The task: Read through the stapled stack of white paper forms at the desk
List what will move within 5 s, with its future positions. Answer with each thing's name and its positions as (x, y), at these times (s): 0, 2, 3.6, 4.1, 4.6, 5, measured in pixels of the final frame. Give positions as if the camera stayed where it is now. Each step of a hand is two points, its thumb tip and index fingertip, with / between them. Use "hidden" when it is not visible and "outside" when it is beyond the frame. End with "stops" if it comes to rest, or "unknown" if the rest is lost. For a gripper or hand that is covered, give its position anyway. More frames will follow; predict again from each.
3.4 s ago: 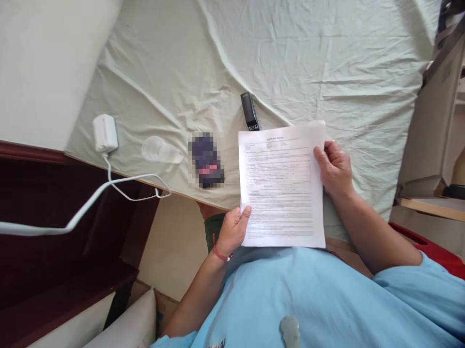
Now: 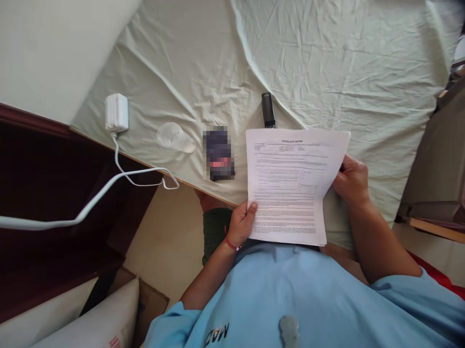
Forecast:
stack of white printed paper forms: (288, 187) (290, 186) (287, 211) (288, 212) (290, 194) (286, 186)

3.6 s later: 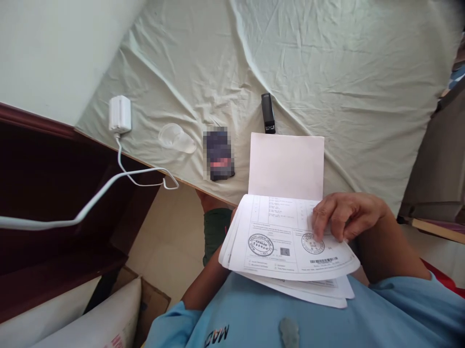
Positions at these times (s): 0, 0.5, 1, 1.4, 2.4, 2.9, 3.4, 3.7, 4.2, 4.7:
stack of white printed paper forms: (286, 211) (287, 212) (289, 194) (286, 187) (284, 190) (289, 198) (289, 198) (287, 200) (288, 199) (296, 192)
right hand: (349, 248)/(346, 248) (350, 245)/(348, 250) (347, 178)/(348, 171) (351, 149)/(351, 144) (305, 177)/(300, 171) (304, 146)/(294, 126) (298, 139)/(302, 149) (298, 140)/(297, 147) (286, 141)/(279, 142) (284, 137)/(284, 143)

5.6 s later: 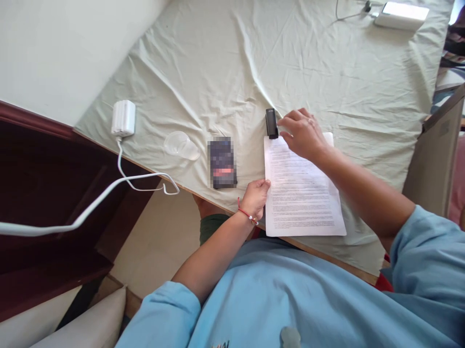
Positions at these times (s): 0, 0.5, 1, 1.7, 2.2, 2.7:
stack of white printed paper forms: (302, 186) (302, 185) (285, 211) (295, 203) (301, 201) (301, 202)
left hand: (279, 177)/(276, 186) (279, 177)/(275, 187) (258, 204)/(262, 207) (257, 201)/(255, 205) (199, 163)/(174, 158) (202, 150)/(166, 144)
right hand: (282, 132)/(274, 131) (279, 137)/(263, 133) (332, 165)/(330, 153) (317, 183)/(316, 190) (325, 183)/(328, 193) (325, 183)/(329, 194)

